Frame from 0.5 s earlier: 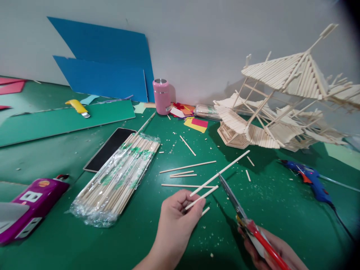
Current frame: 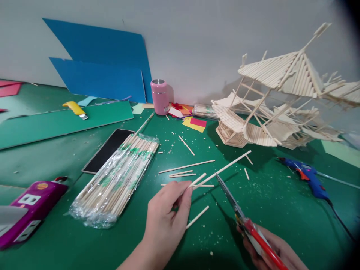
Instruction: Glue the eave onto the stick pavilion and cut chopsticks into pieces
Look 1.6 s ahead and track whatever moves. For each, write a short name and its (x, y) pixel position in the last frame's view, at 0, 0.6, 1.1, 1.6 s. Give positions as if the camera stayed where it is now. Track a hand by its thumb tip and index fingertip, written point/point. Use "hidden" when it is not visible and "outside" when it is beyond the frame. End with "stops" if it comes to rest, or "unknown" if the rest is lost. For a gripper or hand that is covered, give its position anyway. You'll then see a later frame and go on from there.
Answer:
left hand: (191, 192)/(195, 191) (198, 186)/(202, 191) (199, 187)/(202, 192) (201, 188)/(202, 196)

